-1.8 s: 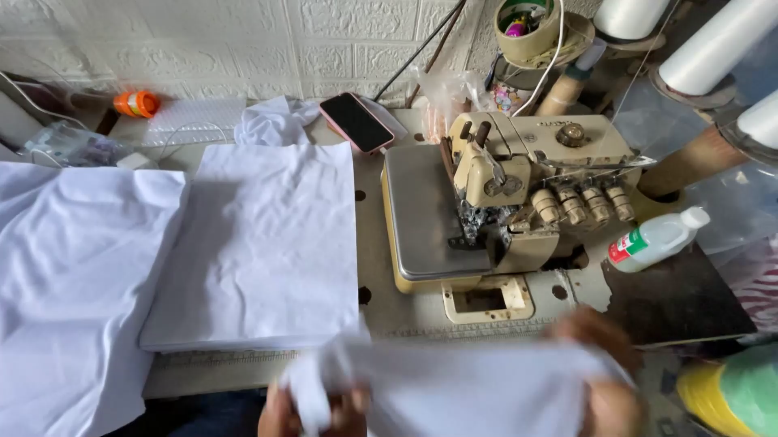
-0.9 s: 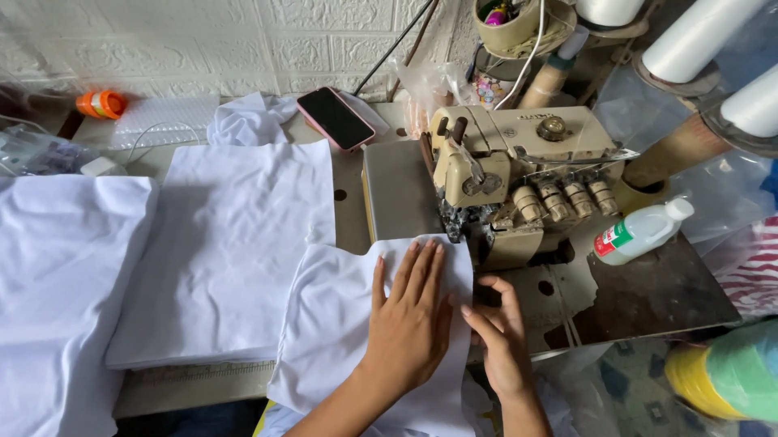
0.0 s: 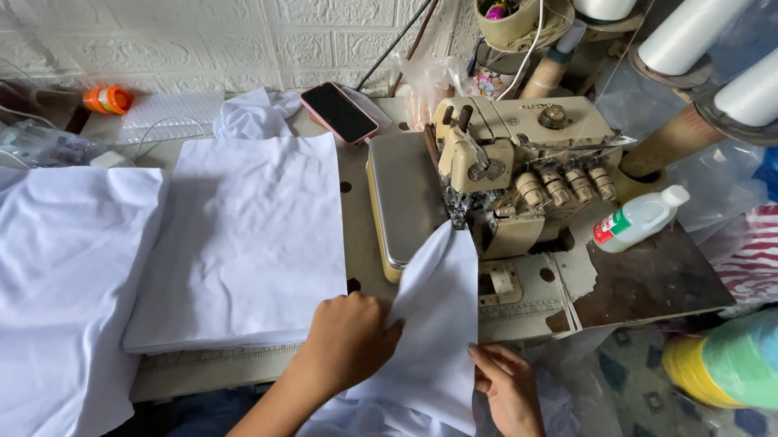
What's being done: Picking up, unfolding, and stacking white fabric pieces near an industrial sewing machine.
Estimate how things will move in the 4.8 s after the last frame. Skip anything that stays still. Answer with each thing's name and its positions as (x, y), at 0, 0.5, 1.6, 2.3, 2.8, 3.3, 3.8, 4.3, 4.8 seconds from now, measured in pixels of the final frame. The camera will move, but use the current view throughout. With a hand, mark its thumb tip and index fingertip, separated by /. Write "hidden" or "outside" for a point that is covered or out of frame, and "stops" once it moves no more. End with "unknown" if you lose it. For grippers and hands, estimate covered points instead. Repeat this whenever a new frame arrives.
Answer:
white fabric piece: (425, 334) (438, 348) (392, 242) (491, 358) (438, 322) (444, 311) (436, 336) (417, 268) (402, 251)
left hand: (397, 322)/(371, 332) (420, 380)/(414, 380) (407, 275)/(402, 261) (463, 365)/(460, 351) (426, 281)/(420, 270) (413, 283)/(413, 227) (346, 313)/(356, 317) (412, 202)/(408, 182) (462, 264)/(436, 191)
right hand: (471, 350)/(473, 356) (485, 384)/(492, 398) (469, 268)/(456, 258) (533, 323)/(525, 321) (456, 358)/(459, 325) (471, 328)/(483, 362) (515, 308)/(490, 292) (455, 294)/(448, 280) (469, 288)/(450, 281)

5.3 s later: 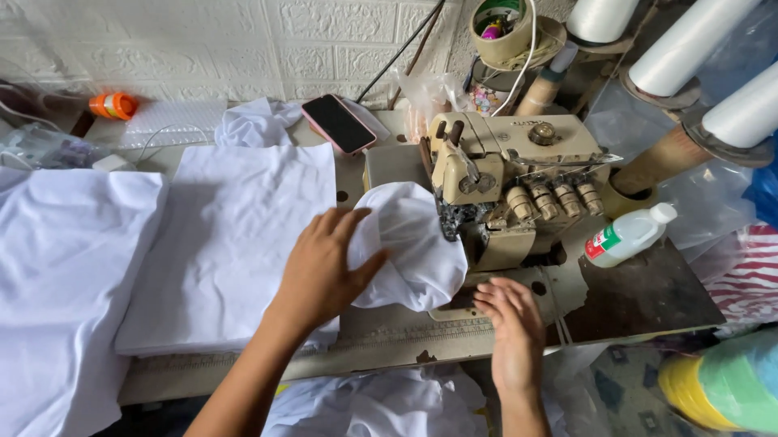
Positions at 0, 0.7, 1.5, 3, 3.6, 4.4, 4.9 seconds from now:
white fabric piece: (404, 249) (388, 253) (403, 322) (403, 305) (391, 286) (382, 342) (374, 423)
left hand: (386, 254)/(369, 211) (345, 294)/(347, 300) (330, 284)/(317, 304) (346, 331)/(322, 310) (340, 337)/(328, 321) (353, 412)/(338, 396) outside/(306, 415)
right hand: (499, 296)/(493, 282) (491, 312)/(466, 314) (467, 436)/(463, 402) (473, 410)/(481, 351) (450, 362)/(448, 361) (426, 329)/(421, 315) outside/(453, 410)

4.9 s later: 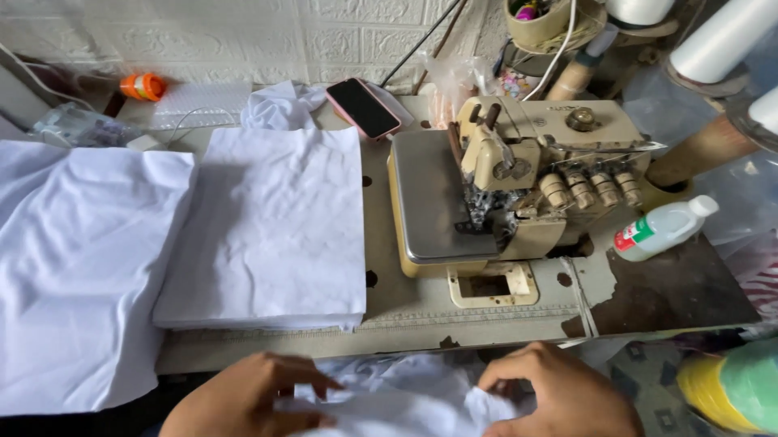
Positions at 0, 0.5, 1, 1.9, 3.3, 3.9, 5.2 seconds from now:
white fabric piece: (407, 407) (384, 417) (384, 417) (384, 417) hidden hidden hidden
white fabric piece: (270, 225) (270, 225) (271, 227) (271, 222) (399, 337) (383, 318) (447, 341)
left hand: (331, 420)/(338, 396) (344, 315)/(350, 304) (345, 310)/(348, 311) (306, 252)/(317, 256) (229, 294)/(235, 294) (473, 278)/(469, 234) (443, 339)/(449, 348)
right hand: (488, 436)/(482, 399) (431, 388)/(440, 379) (381, 316)/(379, 313) (363, 314)/(361, 317) (619, 252)/(635, 232) (488, 254)/(488, 241) (482, 366)/(483, 366)

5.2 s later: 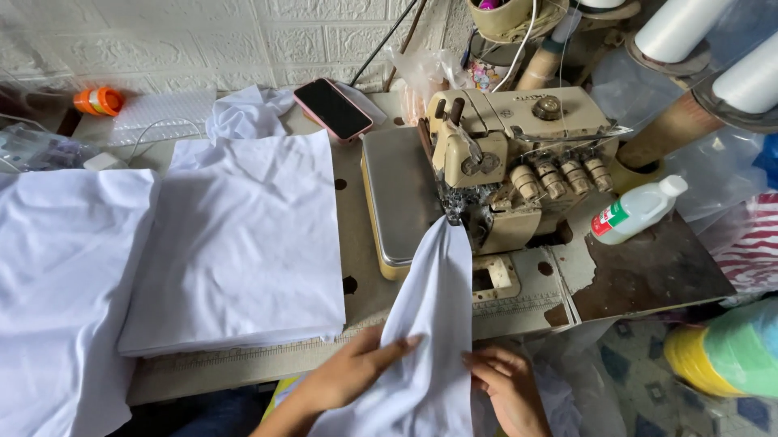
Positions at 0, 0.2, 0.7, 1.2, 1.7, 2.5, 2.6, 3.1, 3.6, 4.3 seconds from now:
white fabric piece: (425, 340) (428, 339) (423, 313) (391, 225) (455, 322) (485, 335) (425, 330) (406, 386) (380, 334) (380, 327)
left hand: (418, 340)/(426, 348) (413, 356)/(431, 380) (420, 371)/(436, 330) (403, 253)/(406, 246) (457, 422)/(468, 370) (373, 290)/(386, 291) (359, 246)/(374, 254) (362, 324)/(367, 352) (285, 252)/(293, 229) (449, 266)/(449, 226)
right hand: (465, 361)/(465, 361) (475, 370)/(490, 379) (480, 331)/(479, 339) (477, 232)/(474, 232) (497, 246)/(495, 265) (612, 309)/(592, 287) (579, 407)/(546, 363) (496, 320)/(457, 329) (462, 274)/(462, 266) (463, 308)/(471, 295)

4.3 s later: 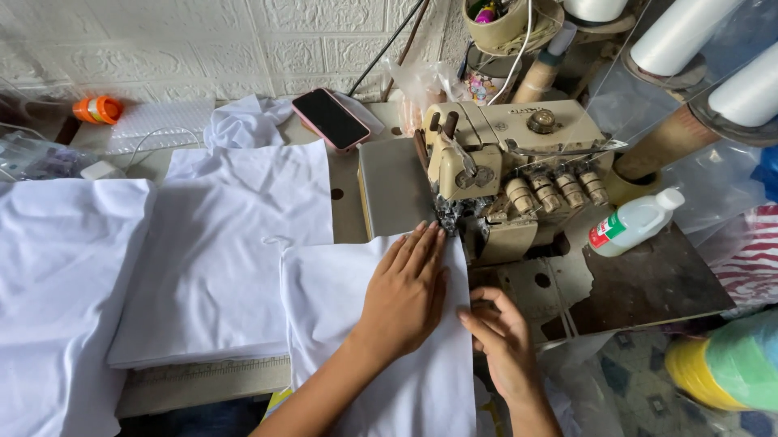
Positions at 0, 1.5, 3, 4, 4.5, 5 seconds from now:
white fabric piece: (377, 334) (431, 351) (478, 319) (441, 339) (424, 395) (407, 286)
left hand: (445, 273)/(445, 233) (394, 432)/(421, 404) (442, 343)/(435, 307) (402, 320)/(415, 330) (349, 368)/(354, 374) (409, 208)/(402, 201)
right hand: (460, 314)/(467, 302) (489, 388)/(496, 396) (497, 246)/(500, 274) (464, 352)/(485, 363) (513, 402)/(501, 409) (463, 310)/(465, 289)

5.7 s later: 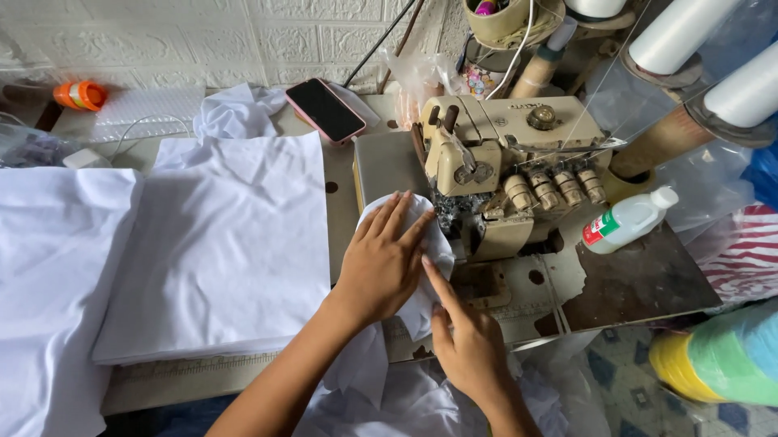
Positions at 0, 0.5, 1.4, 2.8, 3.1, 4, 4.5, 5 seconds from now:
white fabric piece: (395, 267) (401, 254) (400, 305) (400, 290) (405, 297) (389, 264) (388, 338) (380, 422)
left hand: (425, 249)/(432, 210) (422, 206)/(425, 181) (367, 275)/(357, 256) (329, 272)/(362, 262) (350, 306)/(379, 298) (338, 294)/(330, 278) (368, 407)/(386, 349) (335, 412)/(350, 381)
right hand: (439, 312)/(427, 264) (456, 291)/(470, 280) (462, 405)/(432, 380) (472, 364)/(481, 326) (476, 374)/(482, 342) (450, 327)/(446, 319) (419, 339)/(407, 322) outside/(430, 414)

